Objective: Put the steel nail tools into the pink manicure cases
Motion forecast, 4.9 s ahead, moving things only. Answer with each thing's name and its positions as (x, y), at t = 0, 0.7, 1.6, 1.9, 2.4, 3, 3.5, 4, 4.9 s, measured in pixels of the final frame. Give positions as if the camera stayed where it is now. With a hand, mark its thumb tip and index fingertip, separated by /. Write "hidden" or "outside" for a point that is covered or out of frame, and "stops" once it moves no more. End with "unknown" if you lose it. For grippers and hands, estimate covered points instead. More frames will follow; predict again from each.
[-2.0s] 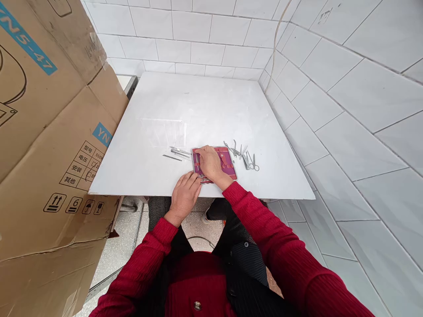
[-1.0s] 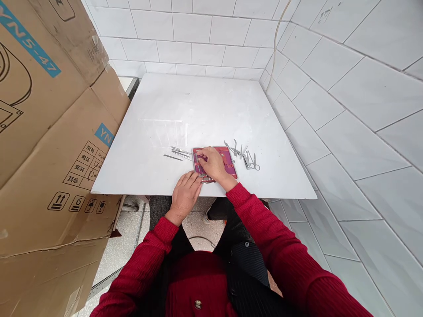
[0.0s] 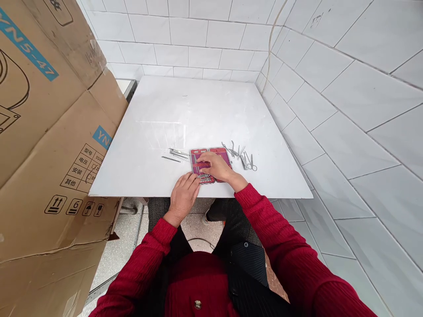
thin pointed steel nail pick: (171, 159) (171, 159) (171, 159) (171, 159) (171, 159) (171, 159) (171, 159) (180, 157) (197, 152)
right hand: (200, 170)/(194, 163) (200, 171)/(194, 164) (201, 169)/(195, 164) (201, 169)/(195, 164) (200, 167)/(194, 162) (174, 160)/(176, 161) (173, 163)/(171, 166) (173, 163)/(172, 164) (198, 155)/(194, 144)

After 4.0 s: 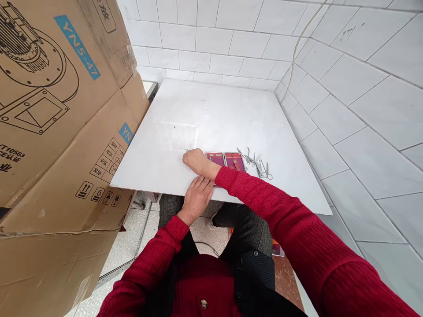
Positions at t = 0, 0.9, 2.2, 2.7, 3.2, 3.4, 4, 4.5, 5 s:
thin pointed steel nail pick: (195, 157) (213, 154) (213, 160) stops
right hand: (190, 162)/(188, 163) (214, 157)/(211, 146) (219, 156)/(213, 158) (223, 159)/(214, 158) (222, 176)/(213, 171) (222, 177)/(213, 172) (211, 166)/(208, 169) (201, 158)/(200, 163) (201, 161)/(200, 162)

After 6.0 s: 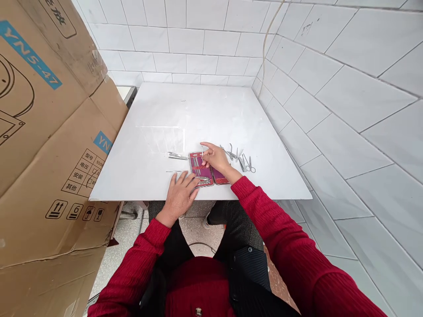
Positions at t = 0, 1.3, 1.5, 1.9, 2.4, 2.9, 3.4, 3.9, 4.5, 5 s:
thin steel needle tool: (175, 172) (175, 172) (175, 172) (175, 172) (179, 164) (183, 156) (201, 156) (201, 160) (199, 163) (208, 163)
right hand: (203, 158)/(200, 144) (200, 156)/(195, 151) (201, 154)/(195, 153) (201, 157)/(197, 159) (178, 169)/(178, 172) (186, 159)/(183, 159) (202, 157)/(196, 149) (202, 159)/(194, 155) (202, 160)/(196, 160) (211, 165)/(205, 164)

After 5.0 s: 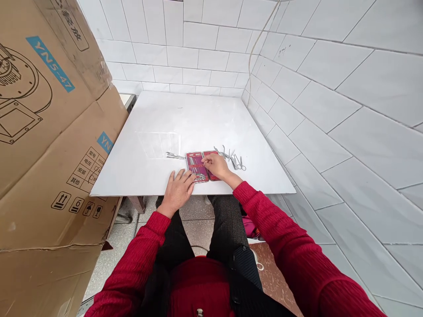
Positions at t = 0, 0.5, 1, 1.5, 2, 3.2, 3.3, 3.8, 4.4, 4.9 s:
thin steel needle tool: (203, 159) (193, 155) (191, 156) hidden hidden hidden hidden hidden hidden hidden
flat steel nail file: (175, 158) (175, 158) (175, 158) (175, 158) (171, 157) (197, 155) (197, 154) (198, 158) stops
right hand: (205, 163)/(201, 162) (192, 153)/(189, 156) (190, 153)/(188, 156) (184, 158)/(181, 161) (178, 156)/(178, 160) (197, 156)/(193, 148) (197, 155)/(193, 148) (200, 152)/(195, 152) stops

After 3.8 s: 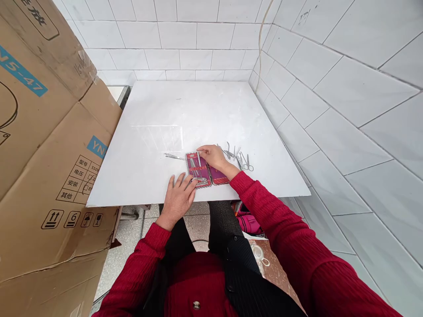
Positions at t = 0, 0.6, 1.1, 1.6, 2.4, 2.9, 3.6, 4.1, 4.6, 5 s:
steel cuticle pusher: (174, 155) (174, 155) (174, 155) (174, 155) (174, 155) (172, 154) (181, 150) (201, 158) stops
right hand: (201, 153)/(196, 153) (203, 157)/(196, 156) (201, 155)/(196, 155) (178, 158)/(179, 161) (175, 157)/(177, 160) (177, 156)/(177, 159) (183, 154)/(182, 154) (199, 156)/(195, 148) (200, 154)/(196, 151) (204, 155)/(196, 157)

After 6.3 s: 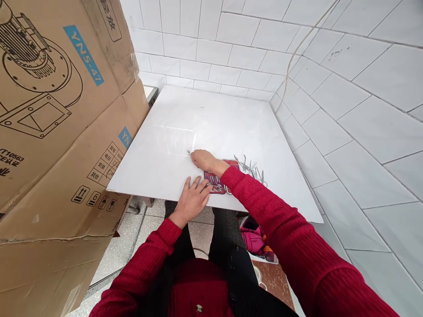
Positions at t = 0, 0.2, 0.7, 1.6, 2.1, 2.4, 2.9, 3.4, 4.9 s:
long spear-tipped steel nail tool: (190, 154) (193, 159) (186, 157) (211, 157) (217, 157) (217, 160) stops
right hand: (196, 160)/(193, 162) (194, 158)/(196, 157) (194, 163)/(190, 162) (211, 159)/(213, 160) (219, 161)/(222, 161) (218, 162)/(221, 162) stops

